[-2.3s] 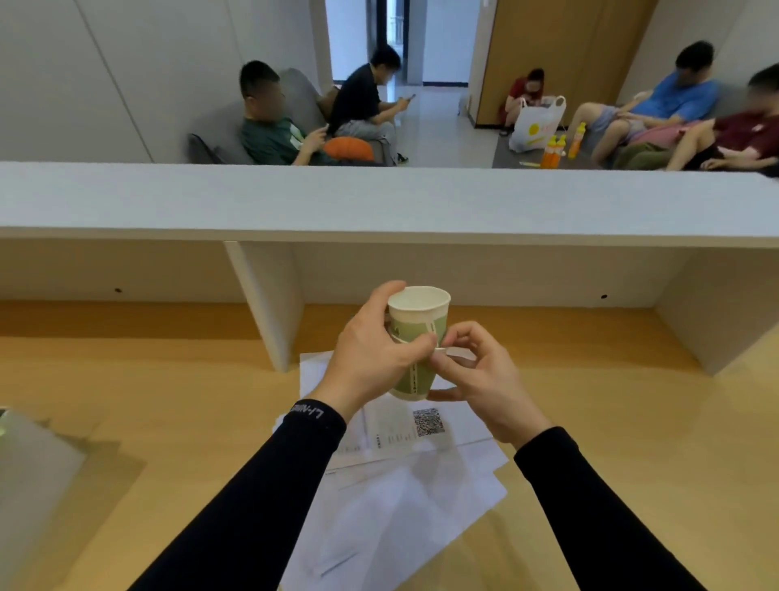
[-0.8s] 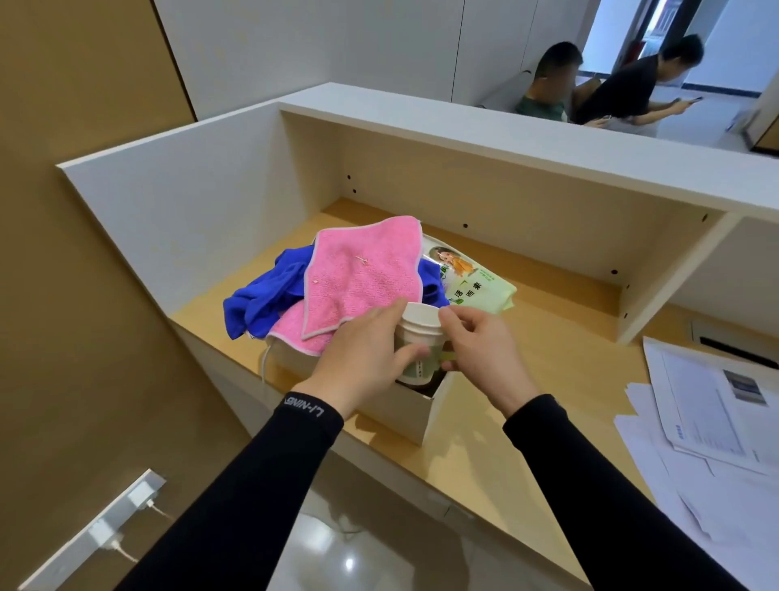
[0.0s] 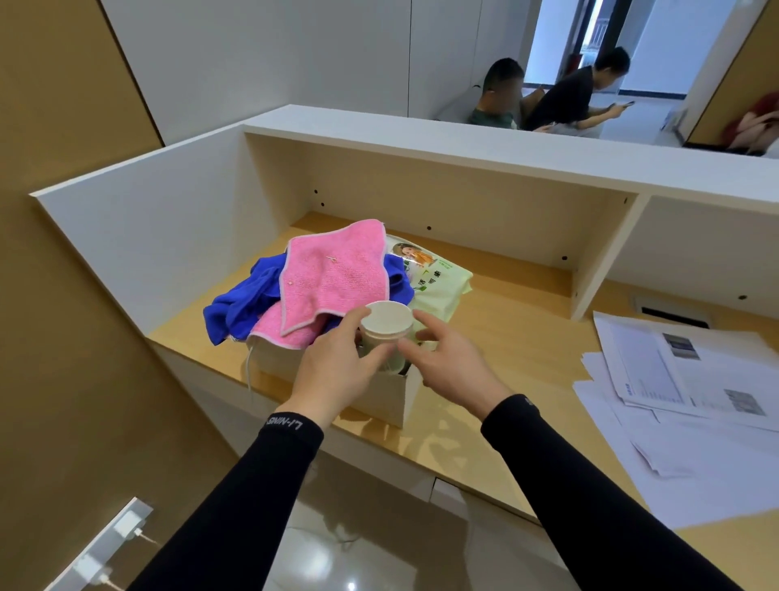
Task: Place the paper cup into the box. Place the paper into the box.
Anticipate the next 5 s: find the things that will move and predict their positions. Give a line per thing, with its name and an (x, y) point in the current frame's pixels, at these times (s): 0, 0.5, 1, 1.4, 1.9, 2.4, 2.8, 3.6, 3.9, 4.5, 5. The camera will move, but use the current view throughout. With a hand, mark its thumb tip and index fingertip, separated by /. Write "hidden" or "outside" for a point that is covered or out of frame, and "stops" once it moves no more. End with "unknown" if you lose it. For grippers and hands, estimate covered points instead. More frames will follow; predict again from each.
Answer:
stack of printed papers: (688, 408) (688, 408) (688, 408) (688, 408) (688, 408) (681, 416) (669, 422) (687, 462) (688, 476) (700, 428) (629, 374)
left hand: (395, 339)/(370, 303) (384, 352)/(340, 332) (435, 306)/(427, 299) (579, 319)/(574, 318) (670, 374)/(661, 377) (683, 343)/(659, 323) (671, 354)/(644, 324) (680, 392)/(637, 370) (671, 412)/(647, 396) (641, 401)/(626, 415) (552, 362)/(556, 344)
right hand: (398, 331)/(405, 302) (403, 355)/(400, 316) (466, 335)/(478, 301) (649, 339)/(657, 315) outside outside outside outside/(778, 468) (778, 483)/(777, 473) (739, 456)/(735, 447) (772, 466)/(770, 455)

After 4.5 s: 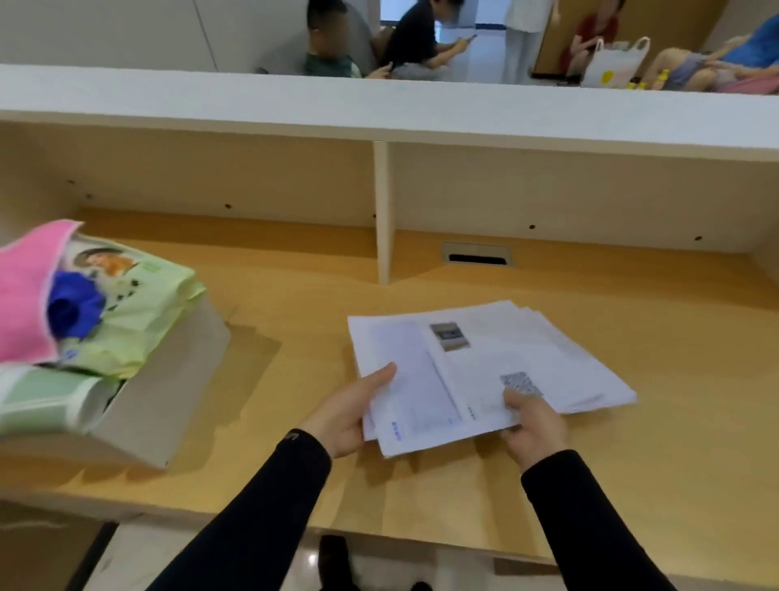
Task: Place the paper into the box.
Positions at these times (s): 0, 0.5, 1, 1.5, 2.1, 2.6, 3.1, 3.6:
stack of printed papers: (475, 375) (370, 354) (22, 382) outside outside outside outside outside
left hand: (399, 372)/(401, 385) (258, 372)/(259, 350) outside outside outside outside outside outside
right hand: (498, 398)/(501, 387) (500, 413)/(495, 404) (207, 390)/(208, 351) (65, 291)/(46, 274) (47, 227)/(30, 217) (33, 161)/(44, 179) (56, 202)/(119, 207) (68, 206)/(116, 194)

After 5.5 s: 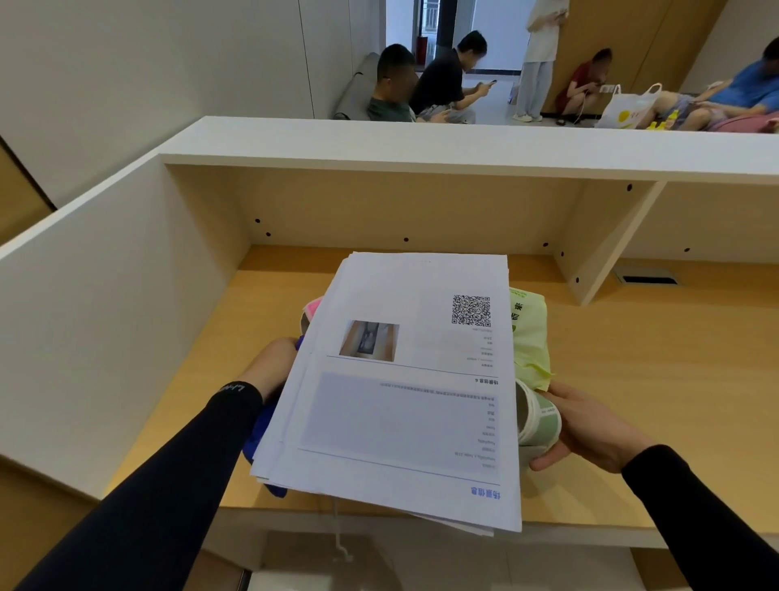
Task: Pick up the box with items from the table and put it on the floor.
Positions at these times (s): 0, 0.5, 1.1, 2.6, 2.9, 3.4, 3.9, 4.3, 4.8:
white box with cloths and wipes: (414, 408) (409, 409) (406, 409) outside outside outside outside outside outside
right hand: (520, 397)/(503, 385) (518, 407)/(504, 387) (515, 414)/(496, 397) outside outside outside outside outside outside

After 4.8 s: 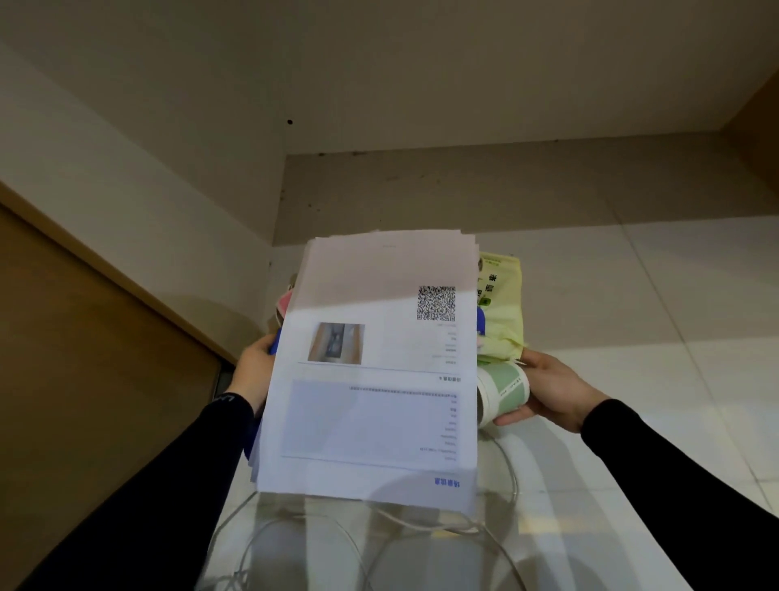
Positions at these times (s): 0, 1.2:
white box with cloths and wipes: (387, 372) (389, 257)
left hand: (294, 357)/(296, 348) (278, 258)/(286, 268)
right hand: (492, 375)/(478, 360) (499, 267)/(510, 269)

